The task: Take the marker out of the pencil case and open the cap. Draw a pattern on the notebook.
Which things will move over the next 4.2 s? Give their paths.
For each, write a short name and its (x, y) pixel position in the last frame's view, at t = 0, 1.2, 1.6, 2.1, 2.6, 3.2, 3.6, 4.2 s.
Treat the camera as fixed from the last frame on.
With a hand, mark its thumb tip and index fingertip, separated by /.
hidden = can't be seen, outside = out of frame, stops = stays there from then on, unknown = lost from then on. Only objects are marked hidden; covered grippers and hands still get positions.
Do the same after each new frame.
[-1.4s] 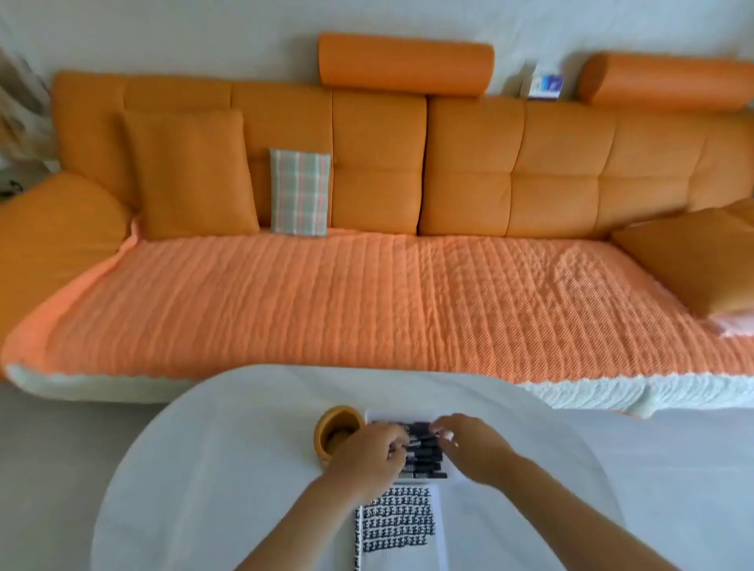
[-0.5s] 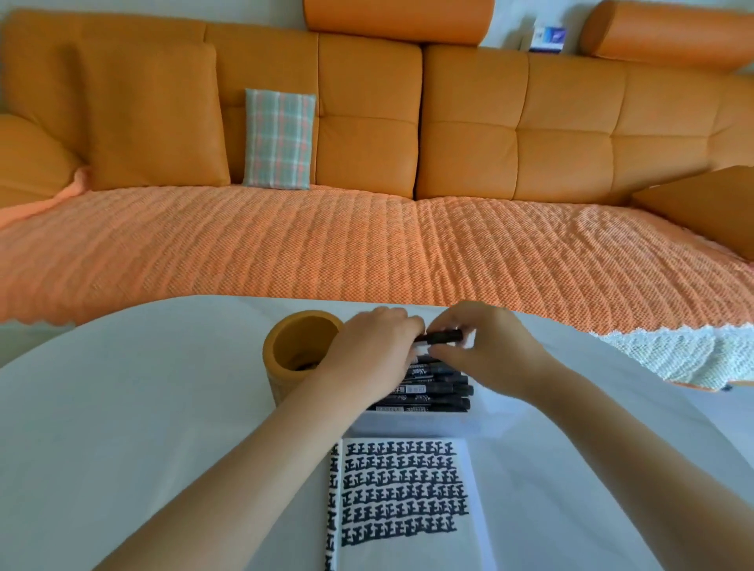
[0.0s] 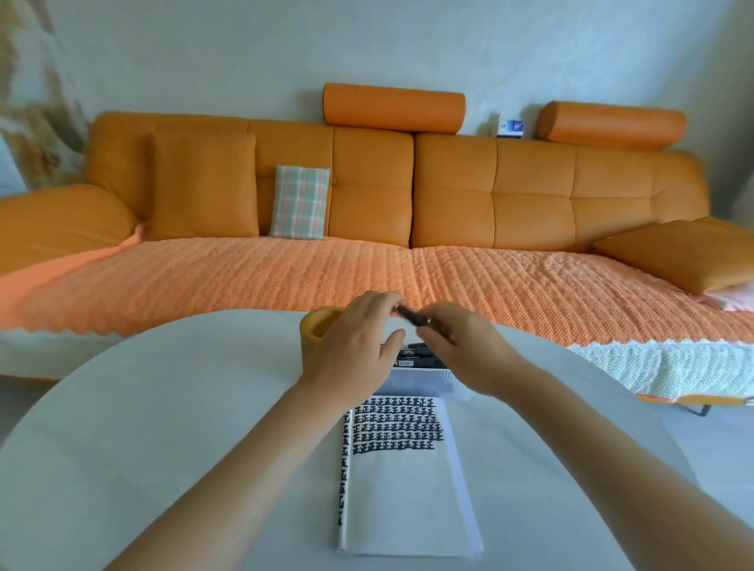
black marker: (418, 319) (380, 412) (412, 390) (429, 408) (486, 425) (480, 439) stops
black marker cap: hidden (356, 416) (321, 413) (319, 425) (321, 404) stops
left hand: (402, 329)/(403, 301) (365, 415)/(365, 424) (331, 410)/(335, 403) (343, 418)/(345, 402) (440, 484)/(442, 463) stops
right hand: (422, 326)/(415, 325) (383, 416)/(387, 414) (416, 390)/(401, 391) (442, 407)/(406, 385) (454, 427)/(456, 423) (443, 439)/(461, 445) stops

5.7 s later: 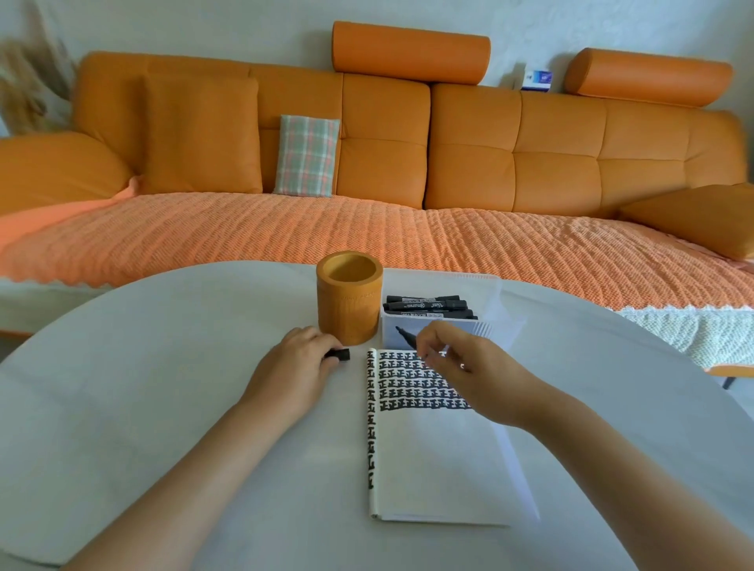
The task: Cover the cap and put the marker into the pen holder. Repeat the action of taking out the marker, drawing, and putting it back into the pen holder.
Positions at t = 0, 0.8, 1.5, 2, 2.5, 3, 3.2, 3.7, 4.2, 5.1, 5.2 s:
black marker: (429, 348) (409, 362) (410, 333) (355, 230) (332, 274) stops
black marker: hidden hidden hidden hidden hidden hidden (424, 301) (415, 302) (421, 376) (407, 383) (408, 383)
black marker cap: (338, 354) (373, 359) (385, 321) (351, 197) (323, 264) stops
black marker cap: hidden hidden hidden hidden hidden hidden hidden (398, 286) (391, 408) (387, 383) (387, 382)
left hand: (338, 353)/(344, 344) (379, 361)/(390, 349) (367, 303)/(374, 285) (364, 297)/(310, 252) (358, 298)/(325, 255) (354, 297)/(314, 253) (342, 314)/(339, 295) (353, 378)/(358, 372) (394, 375)/(396, 361) (392, 383)/(395, 398) (393, 385)/(398, 394)
right hand: (431, 356)/(423, 357) (414, 376)/(408, 353) (416, 338)/(403, 333) (355, 233)/(352, 221) (346, 266)/(340, 267) (432, 299)/(420, 300) (426, 302)/(420, 301) (430, 314)/(406, 317) (417, 388)/(411, 371) (413, 386)/(408, 381) (414, 382)/(412, 379)

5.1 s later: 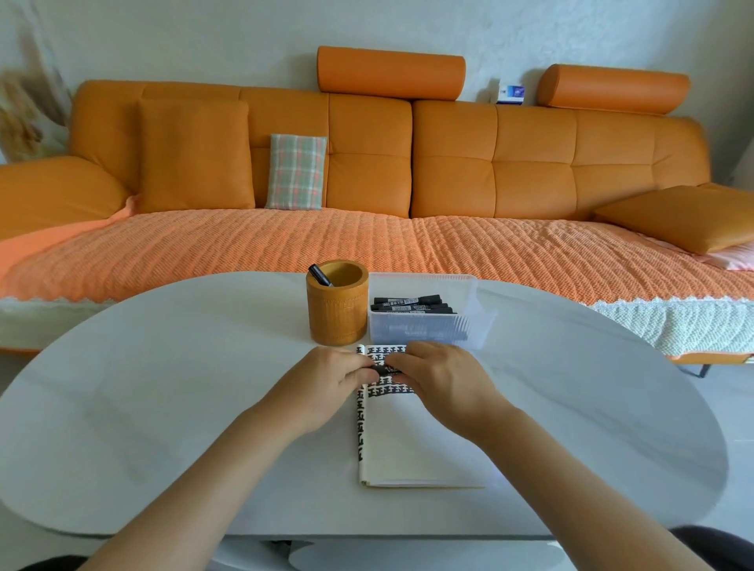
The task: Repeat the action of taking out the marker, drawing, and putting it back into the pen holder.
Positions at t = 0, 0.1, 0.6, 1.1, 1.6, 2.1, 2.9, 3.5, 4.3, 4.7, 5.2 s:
black marker: (390, 370) (391, 369) (394, 368) (406, 355) (421, 363) (413, 387) (413, 397) (416, 395) (419, 372) (407, 363) (393, 362)
black marker cap: (372, 370) (372, 369) (350, 372) (330, 387) hidden hidden hidden hidden hidden (330, 388) (336, 362)
left hand: (377, 370)/(379, 383) (377, 372)/(382, 379) (355, 370)/(355, 385) (343, 385)/(343, 367) (371, 442)/(377, 408) (369, 448)/(375, 410) (371, 450)/(377, 408) (369, 452)/(378, 417) (362, 424)/(371, 385) (340, 387)/(338, 372) (342, 367)/(345, 357)
right hand: (394, 371)/(391, 369) (395, 367)/(395, 367) (397, 368)/(399, 370) (409, 363)/(387, 362) (395, 357)/(389, 351) (379, 391)/(392, 391) (382, 401)/(397, 400) (382, 399)/(397, 400) (388, 371)/(385, 363) (420, 350)/(387, 334) (398, 363)/(385, 352)

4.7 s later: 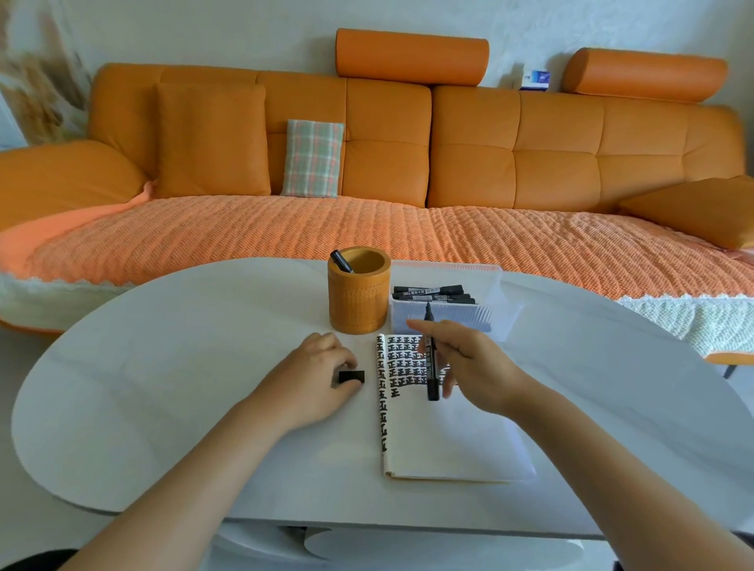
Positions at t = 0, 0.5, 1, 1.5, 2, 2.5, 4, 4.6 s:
black marker: (431, 353) (417, 352) (398, 360) (402, 366) (410, 328) (365, 227) (346, 258) (346, 258)
black marker: hidden hidden hidden hidden hidden hidden (420, 270) (428, 335)
black marker cap: (351, 377) (358, 350) (365, 357) (385, 365) (386, 321) (352, 196) (340, 249) (340, 249)
black marker cap: hidden hidden hidden hidden hidden hidden (404, 262) (392, 333)
left hand: (362, 376)/(359, 360) (365, 355)/(368, 345) (378, 363)/(384, 355) (388, 369)/(391, 362) (354, 302)/(349, 288) (366, 291)/(329, 260) (360, 287)/(351, 260) (392, 336)/(398, 324)
right hand: (444, 340)/(410, 324) (422, 353)/(408, 341) (409, 362)/(397, 350) (403, 367)/(401, 371) (412, 327)/(398, 322) (358, 217)/(360, 213) (412, 272)/(410, 263) (447, 335)/(437, 322)

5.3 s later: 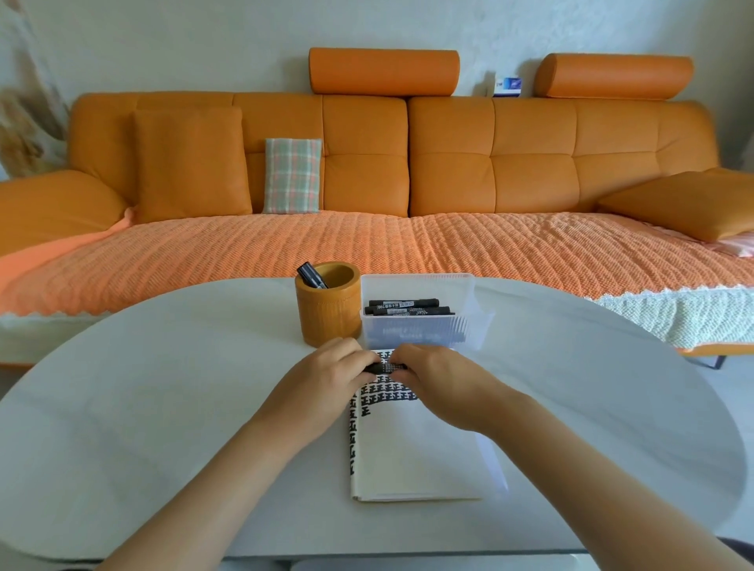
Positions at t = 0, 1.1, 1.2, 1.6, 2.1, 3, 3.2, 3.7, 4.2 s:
black marker: (390, 367) (407, 360) (406, 363) (417, 378) (417, 391) (415, 403) (419, 400) (415, 405) (428, 378)
black marker cap: (372, 367) (323, 387) (323, 388) (321, 386) stops
left hand: (370, 381)/(374, 363) (332, 386)/(331, 381) (332, 389)/(333, 381) (356, 422)/(360, 409) (362, 465)/(375, 422) (362, 457)/(374, 423) (363, 457)/(375, 423) (362, 458)/(374, 422) (364, 454)/(376, 415)
right hand: (391, 366)/(402, 375) (415, 364)/(390, 357) (412, 365)/(384, 365) (384, 378)/(388, 377) (382, 399)/(392, 400) (383, 409)/(395, 411) (384, 409)/(396, 411) (379, 411)/(389, 413) (389, 385)/(400, 385)

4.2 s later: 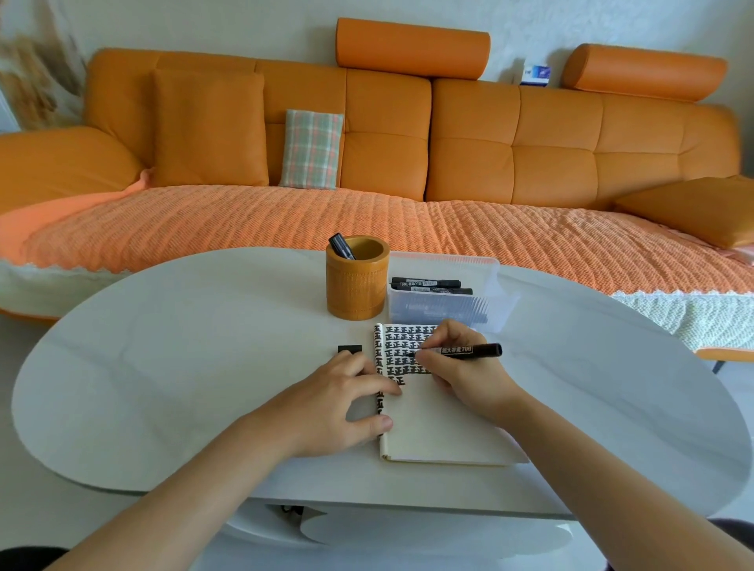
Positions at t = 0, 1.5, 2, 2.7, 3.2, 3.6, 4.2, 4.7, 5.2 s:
black marker: (457, 352) (411, 354) (411, 350) (403, 298) (357, 230) (350, 247) stops
black marker: hidden hidden hidden hidden hidden hidden (413, 284) (424, 264) (431, 309)
black marker cap: (350, 350) (378, 350) (387, 347) (385, 277) (352, 206) (342, 236) stops
left hand: (394, 418)/(405, 383) (382, 352)/(391, 346) (385, 352)/(387, 348) (343, 281)/(329, 251) (356, 272)/(337, 239) (357, 270)/(333, 236) (361, 273)/(337, 241) (378, 280)/(372, 264) (416, 333)/(414, 308)
right hand: (418, 356)/(429, 356) (408, 360)/(401, 346) (403, 353)/(401, 356) (402, 303)/(396, 297) (356, 229)/(354, 222) (364, 240)/(355, 237) (420, 288)/(412, 292) (420, 258)/(410, 246) (451, 300)/(445, 300)

